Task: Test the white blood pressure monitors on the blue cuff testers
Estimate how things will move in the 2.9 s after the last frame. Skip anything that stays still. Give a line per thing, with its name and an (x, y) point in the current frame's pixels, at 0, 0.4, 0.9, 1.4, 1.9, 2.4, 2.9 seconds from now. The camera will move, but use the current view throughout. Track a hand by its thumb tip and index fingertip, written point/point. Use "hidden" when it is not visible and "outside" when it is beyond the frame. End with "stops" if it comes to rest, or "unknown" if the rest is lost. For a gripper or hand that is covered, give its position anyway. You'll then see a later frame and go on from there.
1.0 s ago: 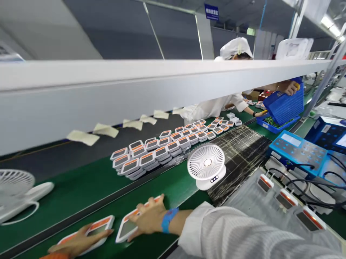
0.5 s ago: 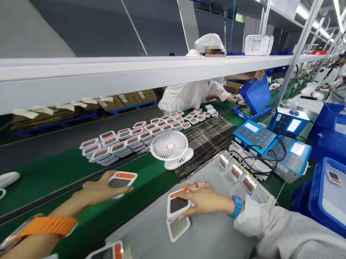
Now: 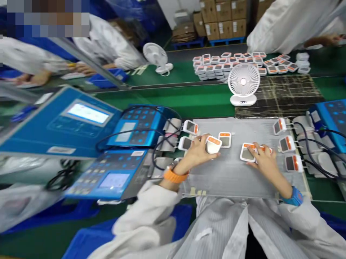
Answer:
white and orange blood pressure monitor: (213, 145) (226, 159) (234, 162) (235, 161) (235, 159) (228, 162) (228, 162)
white and orange blood pressure monitor: (199, 142) (209, 157) (219, 157) stops
white and orange blood pressure monitor: (249, 153) (237, 140) stops
white and orange blood pressure monitor: (265, 153) (251, 138) stops
left hand: (219, 156)/(211, 138) (233, 166)/(217, 150) (241, 167)/(230, 153) (241, 168)/(234, 156) (241, 171)/(243, 161) (170, 134)/(174, 128) (181, 134)/(185, 134)
right hand: (249, 160)/(247, 147) (239, 143)/(239, 134) (242, 141)/(239, 140) (292, 164)/(306, 159) (280, 151)/(291, 144) (192, 137)/(190, 124) (190, 138)/(191, 124)

